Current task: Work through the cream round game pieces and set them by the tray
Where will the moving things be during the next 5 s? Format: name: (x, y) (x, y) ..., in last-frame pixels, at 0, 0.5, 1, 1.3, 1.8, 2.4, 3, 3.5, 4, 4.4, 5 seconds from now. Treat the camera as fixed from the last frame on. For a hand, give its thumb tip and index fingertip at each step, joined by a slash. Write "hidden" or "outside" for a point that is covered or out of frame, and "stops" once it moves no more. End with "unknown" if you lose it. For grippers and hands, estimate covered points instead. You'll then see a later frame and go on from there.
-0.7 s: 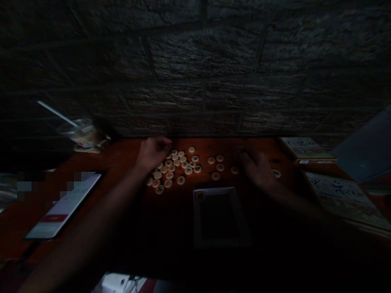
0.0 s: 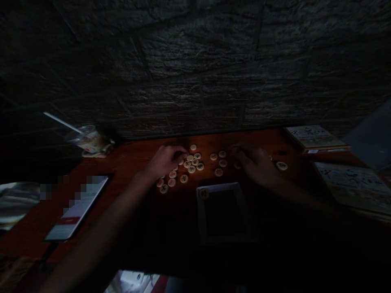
cream round game piece with red character: (175, 168) (175, 168) (178, 170) (186, 152) (200, 147) (209, 154) (212, 162) (211, 159) stops
left hand: (185, 155)/(188, 155) (178, 170)/(182, 165) (183, 174)/(184, 169) (191, 153)/(189, 152) (206, 146)/(209, 147) (210, 156)/(209, 159) (215, 161)/(213, 159) (213, 160)/(212, 155) (216, 166)/(213, 154) (209, 156)/(209, 153) (213, 162)/(212, 154)
right hand: (235, 149)/(228, 151) (234, 150)/(227, 153) (234, 151)/(227, 152) (235, 150)/(227, 152) (234, 151)/(226, 152) (223, 146)/(217, 150) (213, 154)/(212, 155) (207, 154)/(211, 162) (204, 159)/(210, 164) (205, 159)/(206, 160) (206, 157)/(209, 162)

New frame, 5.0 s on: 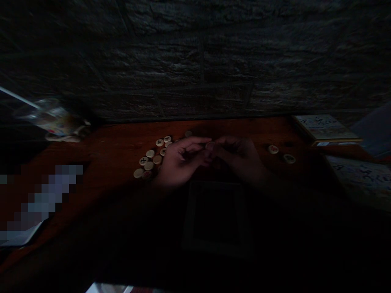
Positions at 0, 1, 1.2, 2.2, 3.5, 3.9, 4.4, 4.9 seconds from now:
left hand: (214, 152)/(212, 143) (213, 151)/(206, 140) (210, 148)/(206, 136) (211, 145)/(205, 139) (210, 147)/(204, 138) (208, 147)/(204, 137) (209, 151)/(204, 137) (212, 150)/(207, 139)
right hand: (206, 146)/(209, 152) (206, 145)/(207, 141) (206, 149)/(205, 141) (202, 157)/(203, 144) (201, 159)/(200, 146) (202, 159)/(202, 146) (203, 157)/(202, 145) (206, 150)/(204, 143)

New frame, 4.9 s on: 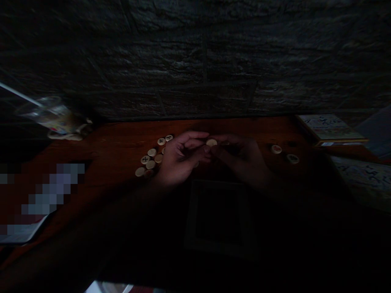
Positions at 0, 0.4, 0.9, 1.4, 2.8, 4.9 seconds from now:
cream round game piece with red character: (211, 143) (212, 146) (213, 146) (210, 146) (209, 148) (201, 183)
left hand: (215, 149)/(210, 137) (217, 154)/(215, 142) (216, 146)/(213, 142) (215, 149)/(212, 144) (213, 141)/(211, 143) (201, 140)/(208, 152)
right hand: (209, 149)/(206, 142) (208, 146)/(209, 151) (206, 151)/(207, 147) (210, 145)/(208, 150) (207, 156)/(207, 144) (204, 193)/(197, 185)

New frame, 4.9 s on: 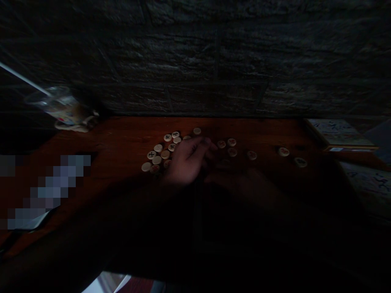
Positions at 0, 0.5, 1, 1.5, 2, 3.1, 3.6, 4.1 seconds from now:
cream round game piece with red character: (208, 181) (207, 183) (205, 185) (203, 188) stops
left hand: (210, 138)/(216, 151) (210, 138)/(215, 151) (207, 138)/(215, 149) (205, 131)/(211, 141) (203, 133)/(210, 140) (213, 146)/(218, 153) stops
right hand: (210, 191)/(203, 183) (211, 188)/(205, 179) (215, 169)/(210, 168) (235, 141)/(231, 145) (248, 139)/(241, 141) unknown

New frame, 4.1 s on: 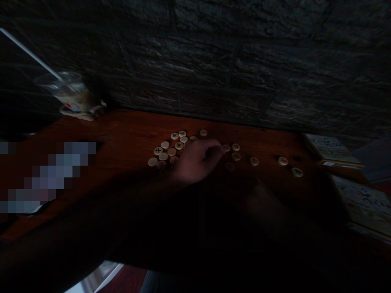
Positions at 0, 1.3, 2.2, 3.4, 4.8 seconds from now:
left hand: (220, 149)/(225, 155) (209, 139)/(211, 141) (203, 156)/(211, 156) (196, 135)/(201, 137) (195, 133)/(197, 139)
right hand: (213, 202)/(207, 187) (254, 147)/(249, 152) (247, 150)/(243, 156) (249, 149)/(243, 157) (249, 149)/(241, 152)

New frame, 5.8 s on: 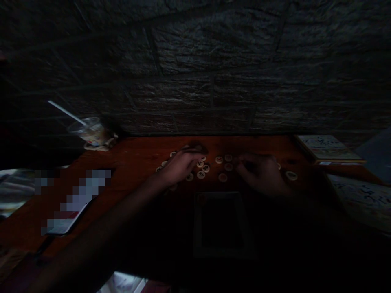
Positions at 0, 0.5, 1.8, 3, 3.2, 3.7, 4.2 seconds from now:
left hand: (201, 158)/(210, 157) (199, 157)/(206, 159) (198, 157)/(205, 157) (174, 151)/(179, 151) (171, 149)/(178, 150) (169, 148)/(173, 151) (162, 158)/(163, 162)
right hand: (237, 161)/(233, 166) (238, 162)/(235, 167) (237, 161)/(235, 166) (241, 153)/(238, 167) stops

